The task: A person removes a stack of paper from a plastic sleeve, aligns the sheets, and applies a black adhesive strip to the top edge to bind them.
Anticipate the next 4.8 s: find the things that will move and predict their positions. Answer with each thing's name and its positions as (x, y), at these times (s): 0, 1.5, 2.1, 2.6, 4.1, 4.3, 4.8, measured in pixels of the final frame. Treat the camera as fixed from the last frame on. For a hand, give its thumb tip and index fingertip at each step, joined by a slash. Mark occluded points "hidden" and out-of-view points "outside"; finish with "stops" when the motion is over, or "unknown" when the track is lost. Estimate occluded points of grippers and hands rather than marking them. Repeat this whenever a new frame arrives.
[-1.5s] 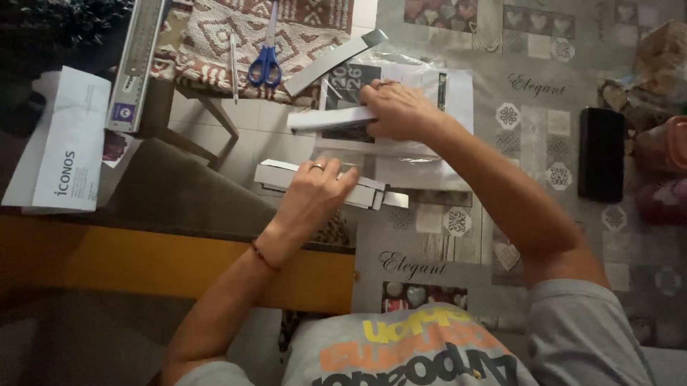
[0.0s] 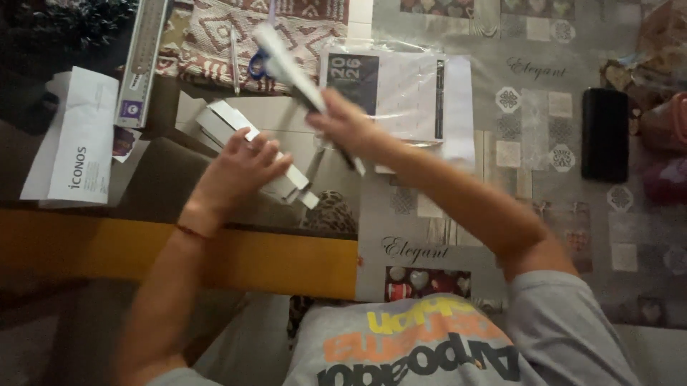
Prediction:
stack of 2026 calendar sheets: (383, 98) (384, 96) (393, 95) (399, 132) (417, 167) stops
clear plastic sleeve: (383, 94) (384, 92) (393, 93) (398, 129) (417, 162) stops
stack of blank white paper: (440, 123) (432, 125) (427, 114) (431, 27) (460, 70) stops
bunch of white paper strips: (255, 152) (228, 169) stops
bunch of white paper strips: (306, 94) (275, 152) stops
left hand: (261, 167)/(277, 162) (332, 97)/(319, 100) (363, 101)/(339, 85) (353, 132)/(347, 112) (403, 214)/(413, 213) (393, 222)/(406, 200) (381, 184)/(364, 156)
right hand: (304, 125)/(307, 107) (431, 177)/(452, 129) (436, 165)/(466, 115) (442, 81)/(460, 37) (455, 179)/(446, 158) (467, 167)/(458, 146) (448, 185)/(443, 183)

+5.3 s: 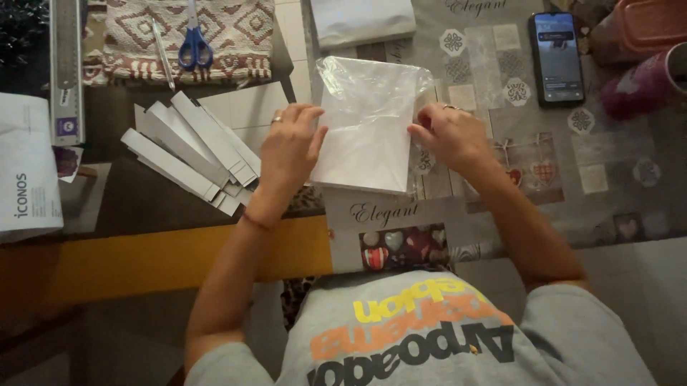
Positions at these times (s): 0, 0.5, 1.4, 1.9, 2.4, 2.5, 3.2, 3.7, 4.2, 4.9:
clear plastic sleeve: (368, 122) (372, 122) (364, 116) (364, 115) (364, 108) (367, 106) (368, 110) (372, 108) (371, 110) (369, 116)
left hand: (325, 125)/(322, 113) (378, 116)/(383, 109) (333, 91)/(314, 40) (321, 152)/(308, 167) (293, 118)/(292, 137) (289, 106)/(284, 122) (294, 116)/(274, 120) (284, 110)/(284, 119) (283, 104)/(282, 113) (329, 132)/(310, 118)
right hand: (408, 130)/(420, 123) (414, 134)/(412, 129) (378, 75)/(377, 33) (389, 36)/(390, 15) (431, 30)/(437, 31) (443, 30)/(452, 30) (436, 39)/(441, 37) (469, 27)/(440, 17) (424, 69)/(418, 30) (398, 106)/(402, 73)

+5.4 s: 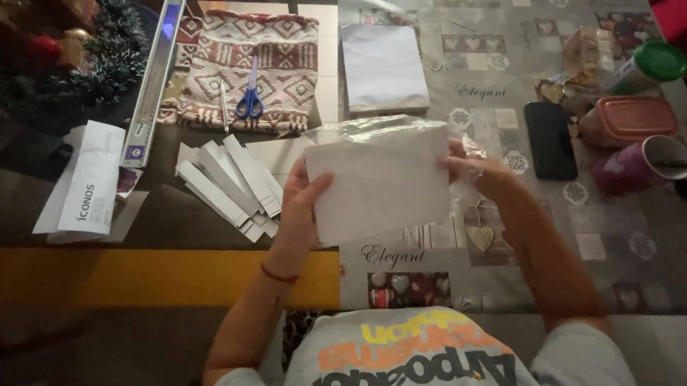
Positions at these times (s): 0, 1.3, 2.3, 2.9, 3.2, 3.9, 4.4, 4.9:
stack of 2026 calendar sheets: (379, 187) (425, 195) (423, 205) (470, 191) (457, 183) (394, 168) (381, 149) (395, 155)
clear plastic sleeve: (386, 178) (422, 189) (412, 188) (386, 158) (378, 143) (302, 88) (287, 89) (295, 98)
left hand: (334, 174)/(320, 155) (332, 173)/(336, 177) (336, 146)/(341, 154) (333, 134)/(335, 136) (313, 119)/(322, 123) (315, 125)/(333, 121) (289, 134)/(309, 125) (285, 142)/(319, 127)
right hand: (439, 166)/(429, 151) (459, 198)/(460, 196) (469, 207)/(473, 213) (518, 212)/(522, 207) (507, 204)/(515, 188) (417, 246)/(420, 235) (391, 212)/(400, 215) (409, 232)/(395, 226)

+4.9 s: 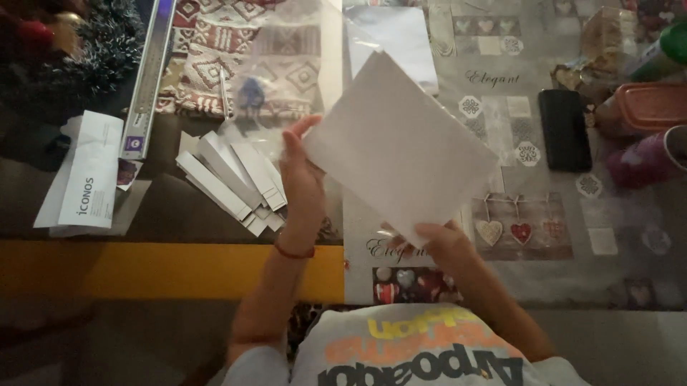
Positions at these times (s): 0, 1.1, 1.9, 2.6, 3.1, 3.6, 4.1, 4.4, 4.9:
stack of 2026 calendar sheets: (399, 147) (389, 146) (496, 176) (425, 172) (399, 161) (386, 168) (404, 155) (401, 163) (404, 177)
clear plastic sleeve: (290, 91) (201, 63) (193, 2) (248, 40) stops
left hand: (282, 135)/(318, 118) (131, 58)/(178, 46) (133, 18)/outside (196, 32)/(173, 43) (347, 156)/(335, 153) (368, 173)/(356, 159) (367, 183)/(355, 146) (366, 182)/(342, 145) (366, 197)/(349, 166)
right hand: (412, 226)/(399, 220) (411, 221)/(395, 210) (494, 255)/(487, 258) (435, 223)/(415, 217) (393, 205)/(379, 212) (435, 227)/(419, 228) (433, 169)/(427, 152) (423, 183)/(412, 173) (417, 187)/(429, 150)

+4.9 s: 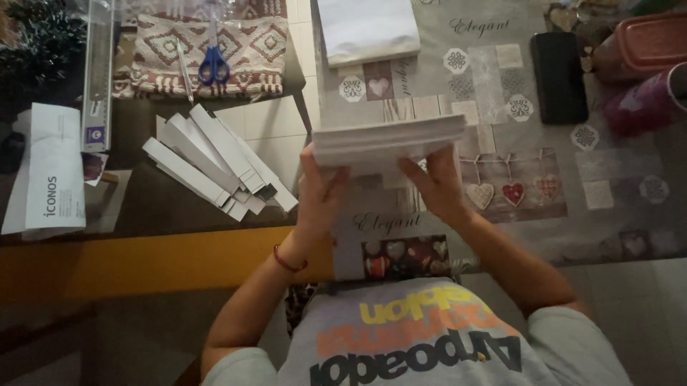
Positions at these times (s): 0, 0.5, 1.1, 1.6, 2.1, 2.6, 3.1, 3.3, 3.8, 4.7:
stack of 2026 calendar sheets: (386, 148) (393, 181) (392, 153) (389, 149) (379, 131) (374, 151) stops
bunch of white paper strips: (194, 178) (194, 178) (194, 178) (194, 178) (194, 178) (194, 178) (194, 178) (194, 178) (194, 178) (257, 167)
bunch of white paper strips: (238, 155) (238, 155) (238, 155) (238, 155) (238, 155) (238, 155) (238, 155) (238, 155) (238, 155) (283, 149)
left hand: (346, 173)/(324, 142) (360, 181)/(337, 181) (346, 173)/(338, 158) (352, 173)/(326, 138) (364, 171)/(335, 143) (356, 166)/(320, 178) (324, 126)/(321, 116) (324, 130)/(318, 119) (214, 140)/(150, 131) (272, 158)/(260, 128)
right hand: (400, 158)/(410, 117) (420, 175)/(435, 165) (415, 164)/(427, 133) (396, 166)/(403, 133) (397, 164)/(404, 142) (411, 150)/(424, 133) (401, 116)/(421, 87) (396, 121)/(421, 86) (405, 125)/(419, 92) (397, 131)/(411, 95)

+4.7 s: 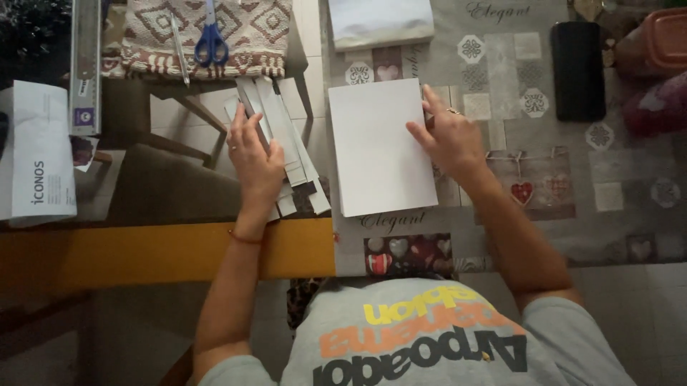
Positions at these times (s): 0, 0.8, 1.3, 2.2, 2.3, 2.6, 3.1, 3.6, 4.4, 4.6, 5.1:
single black and white strip: hidden hidden (267, 140) (270, 140) (272, 143) (267, 138) (366, 120) (407, 98) (399, 82) (404, 89) (408, 89)
left hand: (274, 148)/(262, 115) (267, 65)/(272, 54) (252, 85)/(236, 89) (256, 83)/(249, 81) (256, 88)/(250, 90) (252, 86)/(247, 91) (354, 80)/(348, 83) (383, 78)/(382, 67) (385, 87)/(392, 56) (395, 101)/(395, 58) (404, 109)/(401, 56)
right hand: (407, 125)/(424, 86) (426, 104)/(430, 83) (433, 99)/(430, 85) (424, 108)/(423, 95) (422, 109)/(422, 96) (427, 110)/(424, 95) (372, 109)/(373, 75) (399, 69)/(380, 92) (393, 69)/(395, 55) (396, 70)/(401, 58) (403, 67)/(408, 54)

